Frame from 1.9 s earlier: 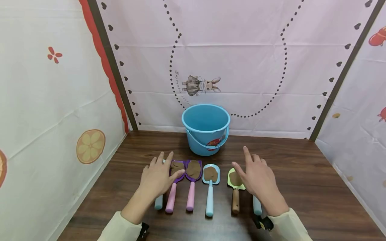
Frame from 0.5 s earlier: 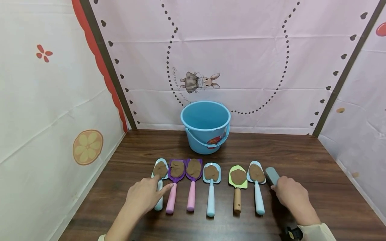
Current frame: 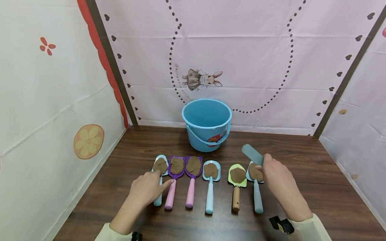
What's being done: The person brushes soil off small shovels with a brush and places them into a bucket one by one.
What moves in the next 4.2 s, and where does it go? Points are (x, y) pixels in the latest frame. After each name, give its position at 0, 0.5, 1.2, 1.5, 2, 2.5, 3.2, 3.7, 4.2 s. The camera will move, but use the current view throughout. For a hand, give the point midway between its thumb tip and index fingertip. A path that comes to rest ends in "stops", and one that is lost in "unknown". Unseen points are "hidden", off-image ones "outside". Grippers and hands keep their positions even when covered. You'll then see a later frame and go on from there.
grey-blue scrub brush: (256, 157) (229, 157) (221, 160) (223, 155) (205, 161) (203, 155) (203, 142) (198, 143) (195, 138)
light blue pointed shovel: (160, 178) (160, 177) (157, 173) (152, 165) (187, 158) (198, 164) (200, 160) stops
brown soil clump: (160, 165) (160, 165) (160, 166) (156, 156) (196, 148) (209, 151) (214, 145) (210, 147) (210, 144)
left hand: (159, 180) (156, 180) (146, 178) (143, 171) (174, 163) (187, 168) stops
right hand: (252, 167) (225, 167) (219, 168) (219, 159) (205, 170) (207, 170) (212, 163) stops

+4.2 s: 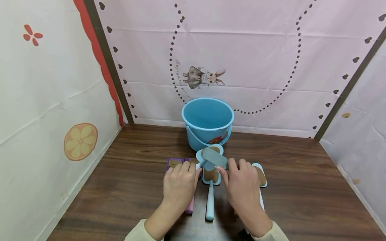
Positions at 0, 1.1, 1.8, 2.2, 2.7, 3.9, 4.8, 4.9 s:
grey-blue scrub brush: (218, 160) (213, 166) (217, 164) (226, 158) (214, 167) (236, 153) (213, 161) (212, 161)
light blue pointed shovel: (200, 164) (200, 167) (202, 167) (204, 168) (201, 168) (204, 164) (203, 149) (205, 149)
right hand: (215, 168) (211, 173) (217, 171) (223, 166) (213, 174) (232, 162) (211, 169) (210, 169)

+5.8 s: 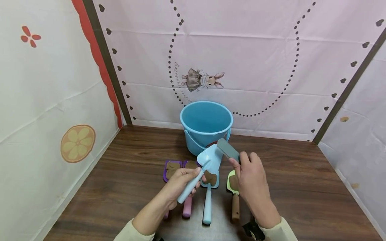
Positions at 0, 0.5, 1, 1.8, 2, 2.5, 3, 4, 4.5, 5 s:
grey-blue scrub brush: (230, 152) (224, 155) (206, 169) (238, 150) (239, 150) (239, 151) (237, 153) (235, 154) stops
light blue pointed shovel: (202, 171) (202, 173) (200, 178) (206, 173) (203, 172) (192, 141) (200, 119) hidden hidden (192, 129)
left hand: (195, 174) (196, 175) (195, 175) (197, 178) (194, 175) (179, 148) (185, 123) (195, 125) (198, 127) (193, 126)
right hand: (226, 162) (221, 164) (207, 177) (234, 161) (236, 161) (235, 161) (233, 161) (231, 163) stops

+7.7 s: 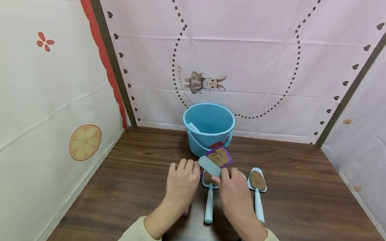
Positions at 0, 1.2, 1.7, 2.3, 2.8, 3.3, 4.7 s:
grey-blue scrub brush: (212, 169) (216, 167) (216, 165) (219, 164) (212, 168) (230, 157) (231, 159)
purple shovel with pink handle: (210, 159) (206, 168) (204, 166) (205, 167) (212, 157) (204, 169) (205, 170)
right hand: (211, 178) (215, 175) (216, 173) (217, 171) (211, 175) (227, 166) (227, 168)

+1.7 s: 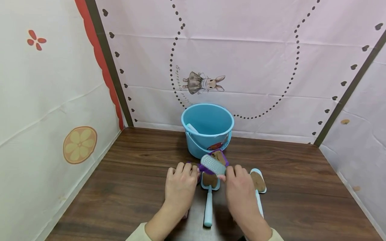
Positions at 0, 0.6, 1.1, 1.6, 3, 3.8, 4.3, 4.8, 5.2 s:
grey-blue scrub brush: (216, 167) (219, 165) (211, 171) (230, 158) (230, 160) (231, 159) (224, 165) (236, 157) (221, 161)
purple shovel with pink handle: (203, 169) (205, 169) (211, 159) (204, 171) (204, 173) (203, 170) (201, 169) stops
brown soil clump: (220, 157) (221, 156) (215, 163) hidden hidden hidden (232, 160) stops
right hand: (216, 176) (216, 173) (210, 177) (227, 167) (227, 170) (227, 170) (223, 173) (233, 168) (220, 172)

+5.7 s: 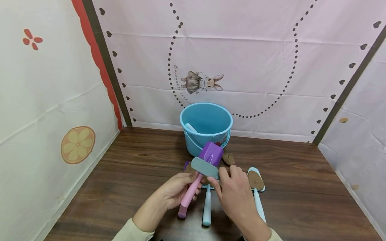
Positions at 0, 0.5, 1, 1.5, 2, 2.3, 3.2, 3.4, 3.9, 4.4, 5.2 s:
grey-blue scrub brush: (209, 169) (230, 155) (211, 168) (219, 162) (234, 154) (215, 166) (212, 169) (231, 157) (240, 152) (240, 153) (237, 156)
purple shovel with pink handle: (200, 177) (203, 178) (203, 178) (204, 177) (203, 177) (202, 177) (203, 176) (203, 178) (203, 178) (200, 177) (191, 126)
left hand: (193, 175) (196, 180) (196, 179) (196, 179) (195, 178) (194, 177) (195, 177) (195, 179) (194, 179) (192, 177) (181, 131)
right hand: (208, 178) (226, 166) (211, 176) (218, 171) (229, 165) (215, 174) (211, 177) (227, 167) (237, 163) (237, 163) (234, 167)

